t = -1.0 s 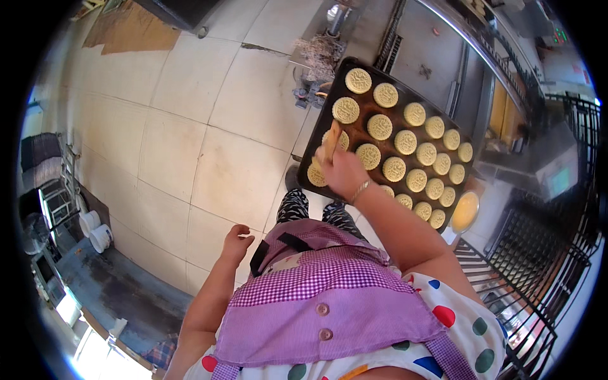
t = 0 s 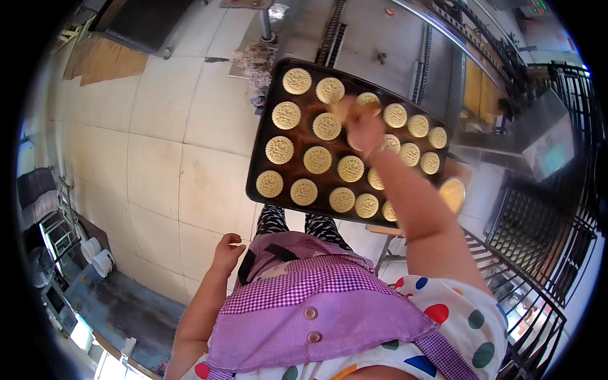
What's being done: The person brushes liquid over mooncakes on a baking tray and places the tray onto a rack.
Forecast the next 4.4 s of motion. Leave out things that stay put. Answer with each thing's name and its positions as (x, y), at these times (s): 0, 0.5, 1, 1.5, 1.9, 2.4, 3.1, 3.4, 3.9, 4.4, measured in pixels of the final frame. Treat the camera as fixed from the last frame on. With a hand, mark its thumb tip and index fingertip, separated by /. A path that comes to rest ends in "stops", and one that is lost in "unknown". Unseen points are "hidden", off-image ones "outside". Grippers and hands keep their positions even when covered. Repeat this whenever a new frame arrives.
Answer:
black baking tray of mooncakes: (347, 147) (347, 147) (347, 147) (347, 147) (347, 147) (347, 147) (356, 148) (349, 148) (337, 196) (411, 280)
wooden pastry brush: (351, 109) (441, 152) (450, 153) (427, 227) (310, 205) (410, 215) (417, 209) hidden hidden hidden
left hand: (244, 248)/(239, 240) (268, 242)/(263, 232) (284, 243)/(279, 233) (260, 242)/(257, 230) (227, 228)/(225, 218) (226, 212)/(223, 201) (232, 145)/(229, 152) (229, 140)/(244, 148) (205, 179)/(224, 173) (291, 209)/(334, 205)
right hand: (348, 116)/(351, 113) (435, 154)/(436, 150) (447, 153)/(447, 144) (423, 228)/(428, 220) (304, 209)/(307, 194) (401, 211)/(403, 211) (428, 217)/(418, 210) (432, 207)/(416, 199) (400, 262)/(386, 259) outside

